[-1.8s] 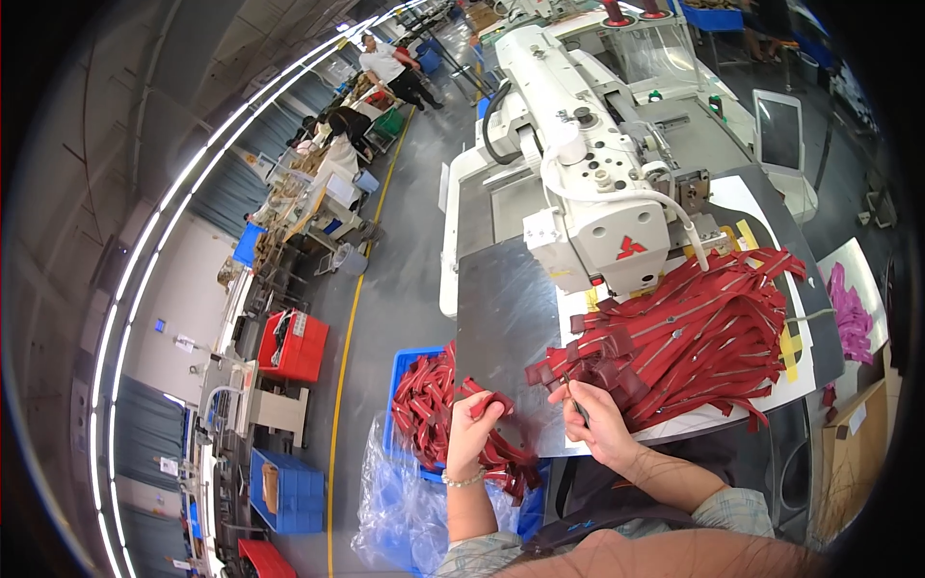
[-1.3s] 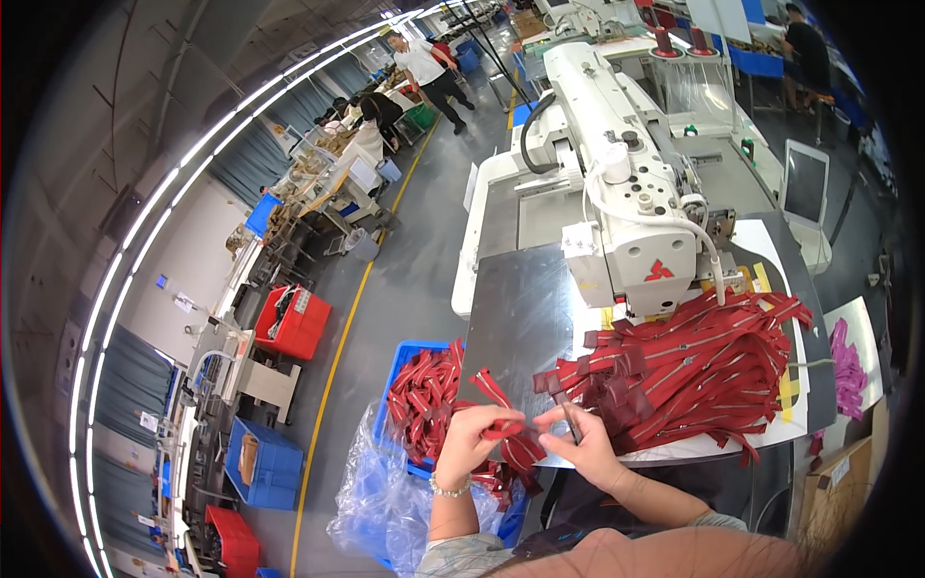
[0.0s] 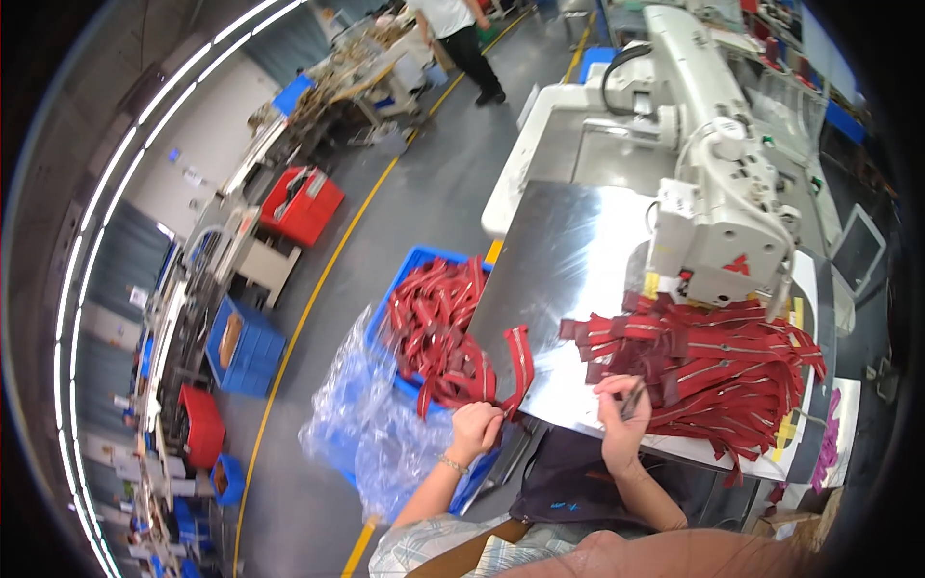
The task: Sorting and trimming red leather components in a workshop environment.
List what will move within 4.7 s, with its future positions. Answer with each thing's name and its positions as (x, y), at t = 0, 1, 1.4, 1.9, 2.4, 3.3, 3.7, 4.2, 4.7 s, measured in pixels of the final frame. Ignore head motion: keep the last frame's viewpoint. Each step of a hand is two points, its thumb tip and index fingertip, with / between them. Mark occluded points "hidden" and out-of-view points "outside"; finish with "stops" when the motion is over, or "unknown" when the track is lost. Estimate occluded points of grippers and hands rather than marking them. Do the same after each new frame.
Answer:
metal thread snips: (632, 399) (604, 413) (575, 422) (557, 418) (540, 414) (575, 378) (571, 381) (594, 403) (668, 416)
red zipper with leather tab: (517, 373) hidden hidden (482, 405) (516, 418) (550, 397) (556, 407) (573, 416) (637, 433)
left hand: (501, 417)/(499, 417) (518, 417)/(523, 420) (462, 402)/(486, 408) (419, 369)/(451, 362) (422, 352)/(447, 346) (544, 413)/(557, 402) (544, 413)/(545, 406) (546, 395)/(547, 388) (557, 418)/(550, 427)
right hand: (597, 398)/(604, 395) (579, 413)/(583, 411) (562, 419)/(549, 422) (505, 415)/(497, 395) (521, 423)/(522, 421) (560, 384)/(559, 382) (560, 388)/(556, 391) (577, 410)/(563, 410) (655, 436)/(642, 432)

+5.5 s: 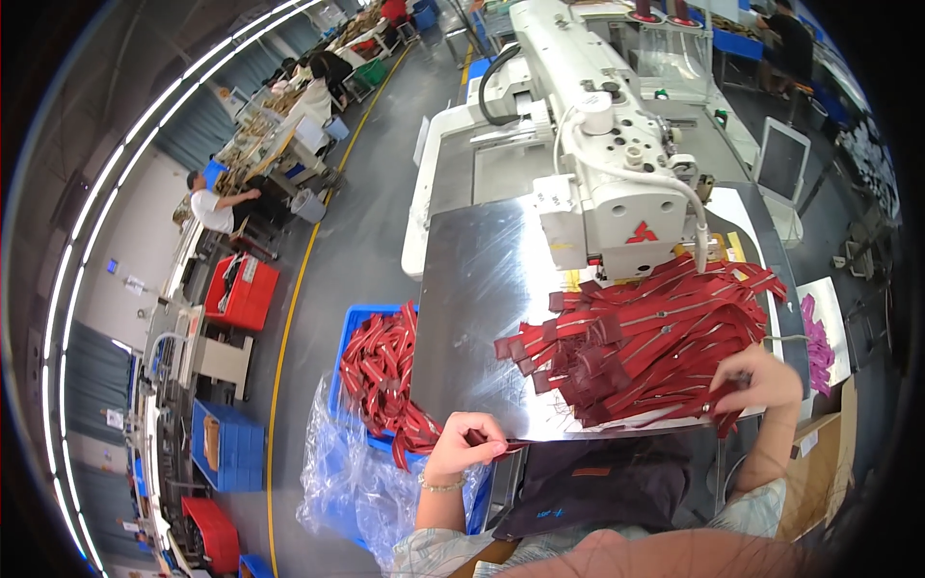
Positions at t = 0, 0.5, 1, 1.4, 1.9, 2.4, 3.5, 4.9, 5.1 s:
metal thread snips: (709, 311) (742, 265) (586, 423) (576, 409) (576, 409) (552, 414) (709, 415) hidden (568, 412)
red zipper with leather tab: (721, 405) (672, 322) (640, 331) (640, 331) (640, 331) hidden hidden hidden hidden
red zipper with leather tab: (488, 442) (519, 431) (520, 433) (520, 435) (520, 435) (508, 425) (667, 437) (687, 317) (687, 317)
red zipper with leather tab: hidden hidden hidden hidden hidden hidden (499, 466) (470, 415) (468, 419)
left hand: (505, 444)/(500, 446) (521, 389)/(523, 395) (522, 390)/(521, 398) (525, 398)/(524, 404) (525, 398)/(524, 405) (489, 384)/(505, 390) (490, 472)/(489, 476) (458, 411)/(466, 421) (456, 415)/(465, 424)
right hand: (719, 411)/(717, 393) (730, 280)/(741, 268) (592, 410)/(567, 425) (573, 389)/(548, 401) (570, 390)/(550, 405) (523, 432)/(526, 412) (690, 442)/(683, 438) (574, 413)/(562, 428) (567, 392)/(551, 410)

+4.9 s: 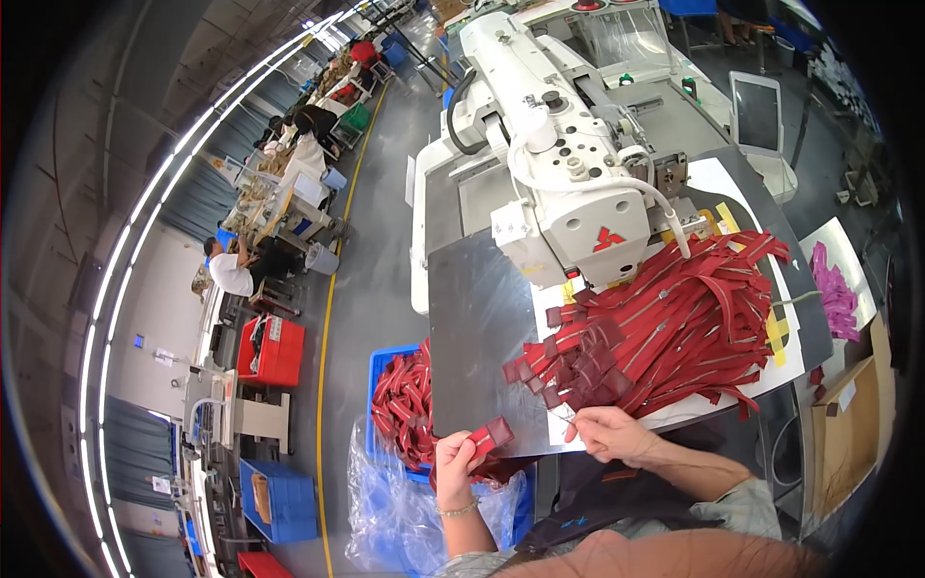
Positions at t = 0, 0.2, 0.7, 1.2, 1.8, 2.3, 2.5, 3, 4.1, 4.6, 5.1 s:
metal thread snips: hidden (573, 424) (563, 415) (562, 421) (542, 425) (545, 423) (546, 412) (553, 412) (530, 440) (530, 444) (590, 451)
red zipper with leather tab: (483, 442) (481, 446) (483, 447) (485, 449) (513, 448) (516, 447) (524, 438) (527, 438) (511, 457) (513, 458) (585, 481)
left hand: (470, 440)/(480, 447) (469, 444)/(480, 451) (471, 446)/(483, 451) (476, 447)/(487, 449) (502, 446)/(509, 446) (494, 442)/(498, 447) (525, 455)/(517, 453) (519, 458)/(517, 469) (499, 449)/(498, 462) (501, 465)/(490, 476) (510, 464)/(495, 476)
right hand: (578, 425)/(570, 441) (568, 406)/(557, 425) (563, 394)/(551, 415) (558, 403)/(550, 422) (521, 444)/(523, 436) (524, 438)/(531, 434) (526, 430)/(533, 427) (532, 424)/(535, 415) (523, 450)/(524, 435) (529, 450)/(529, 442) (585, 483)/(586, 480)

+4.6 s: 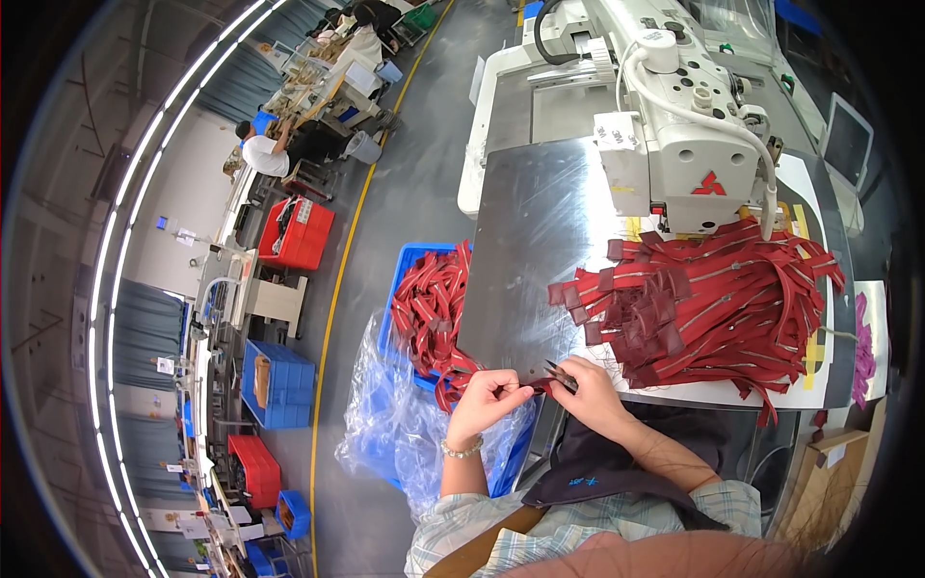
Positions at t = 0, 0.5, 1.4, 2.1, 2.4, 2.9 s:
metal thread snips: (561, 377) (626, 405) (667, 395) (647, 386) (722, 344) (858, 277)
red zipper with leather tab: (539, 387) (613, 435) (633, 422) (581, 408) (643, 350) (749, 279)
red zipper with leather tab: hidden hidden (525, 409) (353, 380) (355, 315) (497, 327)
left hand: (525, 391)/(511, 401) (534, 393)/(516, 402) (528, 412)/(525, 416) (294, 368)/(315, 381) (298, 296)/(312, 295) (508, 332)/(507, 321)
right hand: (558, 383)/(560, 375) (613, 438)/(613, 434) (647, 432)/(640, 415) (627, 418)/(617, 406) (699, 370)/(698, 354) (833, 279)/(841, 261)

